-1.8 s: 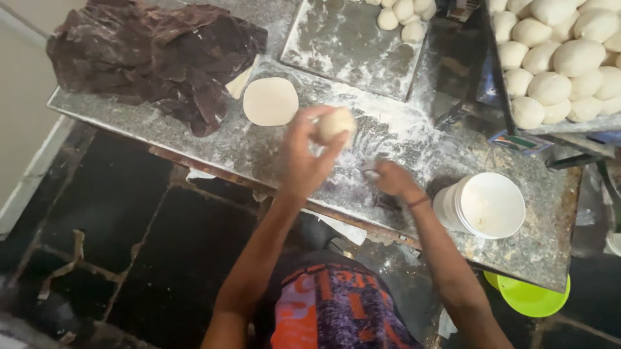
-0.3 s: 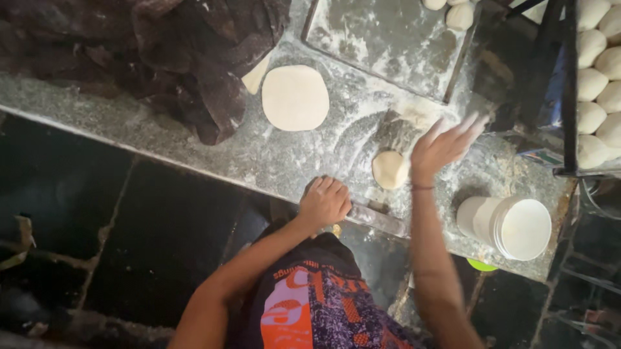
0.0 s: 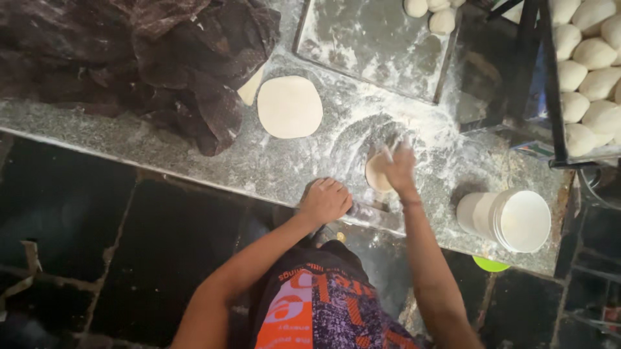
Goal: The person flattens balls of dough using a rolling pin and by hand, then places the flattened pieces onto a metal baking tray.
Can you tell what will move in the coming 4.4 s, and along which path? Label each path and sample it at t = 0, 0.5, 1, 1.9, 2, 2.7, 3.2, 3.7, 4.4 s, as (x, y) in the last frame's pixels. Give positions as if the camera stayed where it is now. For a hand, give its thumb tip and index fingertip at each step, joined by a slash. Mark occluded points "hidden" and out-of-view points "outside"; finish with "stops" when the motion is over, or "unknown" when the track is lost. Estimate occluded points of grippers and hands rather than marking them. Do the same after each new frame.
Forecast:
wooden rolling pin: (371, 216) (367, 217) (354, 216) (353, 211) (348, 206) (332, 224) (362, 181) (359, 213) (426, 156)
piece of dough: (379, 172) (386, 144) (360, 182) (360, 182) (360, 182) (357, 187) (364, 182) stops
left hand: (350, 197)/(343, 196) (348, 195)/(339, 196) (327, 181)/(311, 193) (325, 187)/(320, 171) (326, 189)/(316, 194) (299, 201)/(286, 213) (343, 144)/(334, 122) (328, 198)/(321, 170) (370, 168)/(371, 164)
right hand: (369, 151)/(390, 136) (374, 160)/(383, 149) (396, 214)/(395, 223) (374, 222)/(398, 203) (375, 203)/(401, 180) (386, 199)/(384, 190) (402, 157)/(422, 149) (396, 207)/(406, 193) (429, 185)/(426, 194)

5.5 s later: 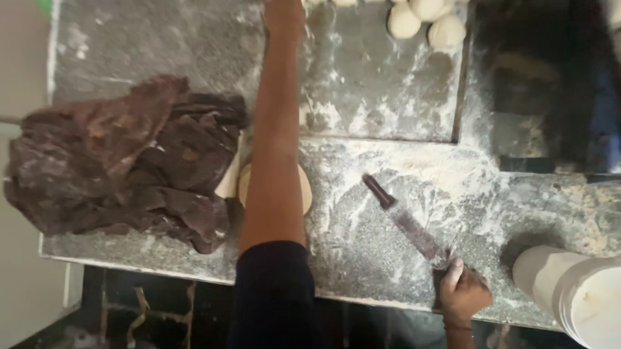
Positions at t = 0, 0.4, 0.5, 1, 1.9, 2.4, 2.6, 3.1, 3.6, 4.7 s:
wooden rolling pin: (417, 233) (414, 238) (402, 246) (382, 264) (358, 264) (362, 272) (362, 274) (359, 269) (364, 262) (383, 263)
piece of dough: hidden hidden (377, 138) (402, 244) (462, 190) (405, 280) (405, 280) (408, 234) (383, 236) (379, 233)
right hand: (459, 258)/(456, 273) (456, 266)/(453, 277) (448, 265)/(448, 274) (403, 247)/(404, 226) (457, 169)/(462, 154) (449, 219)/(460, 199) (484, 214)/(569, 191) (409, 230)/(412, 215) (379, 251)/(385, 237) (422, 265)/(451, 244)

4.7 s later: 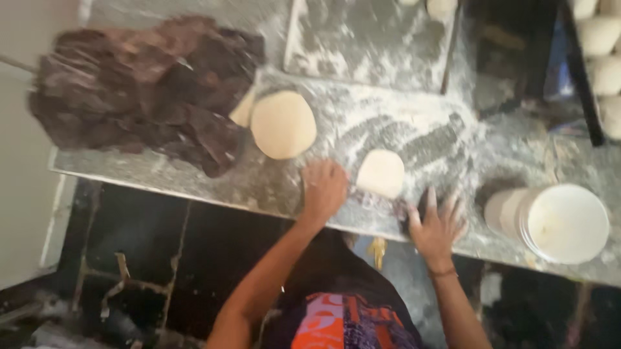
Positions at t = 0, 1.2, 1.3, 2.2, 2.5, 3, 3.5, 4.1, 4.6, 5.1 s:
wooden rolling pin: (375, 201) (374, 174) (386, 154) (376, 158) (360, 198) (375, 178) (375, 212) (383, 208) (383, 146) (383, 146)
piece of dough: (380, 174) (380, 174) (380, 174) (380, 174) (380, 174) (380, 174) (376, 178) (280, 122) stops
left hand: (346, 178)/(339, 174) (352, 141)/(339, 118) (362, 114)/(352, 85) (347, 111)/(333, 81) (328, 181)/(312, 154) (348, 148)/(327, 120) (370, 168)/(359, 157) (272, 118)/(248, 103) (370, 90)/(343, 60) (371, 91)/(340, 69)
right hand: (409, 206)/(435, 186) (422, 164)/(448, 143) (429, 133)/(456, 114) (413, 132)/(438, 117) (382, 195)/(402, 167) (406, 163)/(427, 141) (389, 222)/(417, 217) (394, 219)/(420, 216) (413, 95)/(442, 62) outside

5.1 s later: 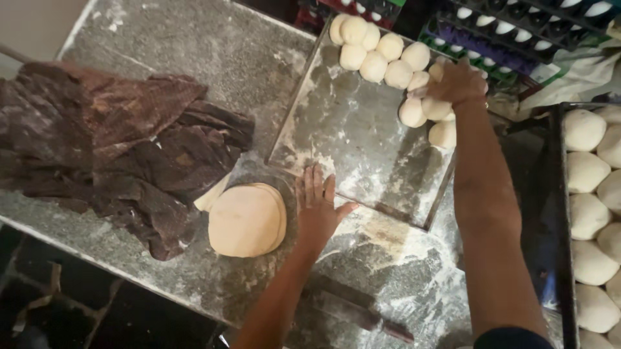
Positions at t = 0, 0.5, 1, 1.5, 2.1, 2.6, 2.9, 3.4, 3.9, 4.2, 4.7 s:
piece of dough: hidden hidden hidden hidden hidden hidden hidden (390, 92) (390, 92) (377, 107) (401, 262)
small dough ball: (352, 56) (352, 56) (352, 56) (352, 56) (345, 57) (284, 157) stops
small dough ball: hidden hidden (339, 30) (339, 30) (339, 30) (339, 30) (339, 30) (330, 28) (321, 123) stops
small dough ball: hidden hidden (320, 30) (320, 30) (320, 30) (320, 30) (320, 30) (317, 53) (325, 147) stops
small dough ball: hidden hidden (373, 67) (369, 70) (353, 120) (339, 163) stops
small dough ball: (412, 112) (407, 121) (351, 186) stops
small dough ball: hidden hidden hidden hidden hidden (369, 69) (368, 70) (368, 103) (368, 136) stops
small dough ball: hidden hidden (389, 47) (383, 52) (377, 57) (370, 169) stops
small dough ball: (418, 82) (417, 94) (393, 141) stops
small dough ball: hidden (430, 128) (388, 184) stops
small dough ball: hidden (448, 94) (419, 160) stops
small dough ball: (443, 134) (437, 146) (413, 207) stops
small dough ball: hidden (472, 116) (438, 180) stops
small dough ball: hidden (475, 91) (442, 140) stops
small dough ball: (415, 56) (415, 56) (415, 56) (415, 56) (415, 56) (413, 55) (405, 61) (381, 79) stops
left hand: (355, 204)/(329, 174) (358, 205)/(331, 177) (357, 205)/(330, 175) (356, 206)/(329, 176) (355, 205)/(327, 177) (357, 206)/(327, 176) (357, 204)/(328, 175) (354, 207)/(326, 176) (358, 205)/(324, 173) (360, 207)/(325, 174) (345, 192)/(324, 169)
right hand: (410, 94)/(437, 55) (416, 114)/(436, 92) (377, 219)/(383, 201) (346, 50)/(377, 5) (341, 56)/(366, 28) (367, 73)/(406, 49) (346, 61)/(381, 51) (311, 38)/(327, 15) (342, 87)/(348, 68) (360, 99)/(376, 63) (412, 240)/(412, 234)

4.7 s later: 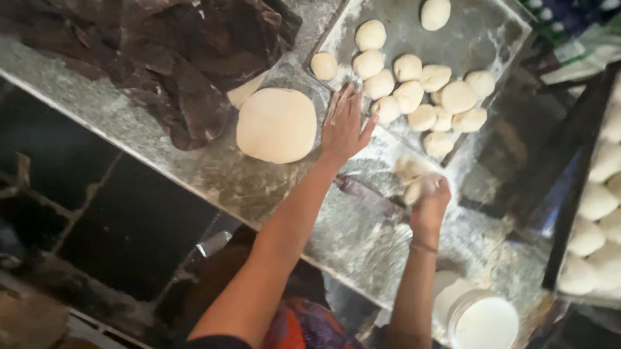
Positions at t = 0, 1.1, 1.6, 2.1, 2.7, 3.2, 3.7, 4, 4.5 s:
wooden rolling pin: (372, 199) (325, 236) (314, 237) (316, 240) (315, 238) (310, 237) (314, 238) (316, 239) (311, 234)
piece of dough: (415, 190) (351, 217) (338, 220) (433, 234) (367, 160) (374, 231) (361, 241) (354, 216) (368, 209)
left hand: (379, 115)/(362, 87) (298, 205)/(295, 200) (290, 206)/(287, 201) (284, 208)/(281, 203) (284, 207)/(279, 204) (284, 209)/(280, 205) (282, 207)/(280, 201) (282, 207)/(279, 201) (287, 200)/(279, 198)
right hand: (428, 173)/(428, 168) (357, 213)/(361, 191) (343, 174)/(383, 162) (420, 216)/(437, 220) (347, 159)/(366, 140) (348, 227)/(357, 216) (427, 201)/(460, 197) (348, 203)/(373, 190) (340, 212)/(364, 204)

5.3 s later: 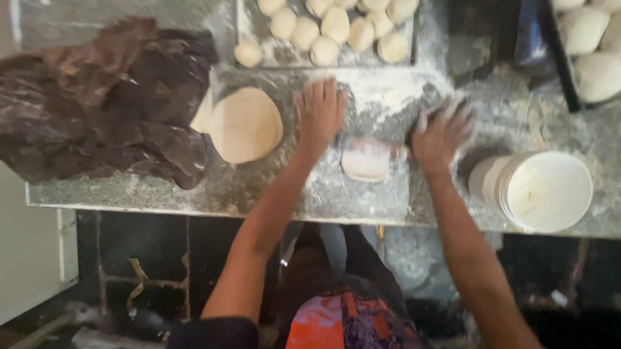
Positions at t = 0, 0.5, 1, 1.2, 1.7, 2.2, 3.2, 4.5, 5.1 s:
wooden rolling pin: (374, 150) (362, 187) (361, 169) (357, 191) (344, 198) (348, 199) (353, 187) (362, 194) (363, 189)
piece of dough: (366, 159) (366, 159) (366, 159) (366, 159) (337, 169) (347, 169) (347, 169) (233, 158) (225, 186)
left hand: (342, 99)/(327, 83) (330, 152)/(312, 124) (331, 127)/(312, 100) (324, 171)/(317, 170) (305, 182)/(298, 191) (308, 177)/(302, 185) (321, 167)/(306, 159) (205, 154)/(200, 142) (262, 56)/(241, 19)
right hand: (419, 117)/(458, 98) (400, 172)/(432, 150) (399, 151)/(440, 129) (382, 192)/(397, 166) (339, 167)/(339, 159) (389, 188)/(393, 184) (394, 187)/(403, 195) (394, 179)/(405, 187) (400, 179)/(409, 189)

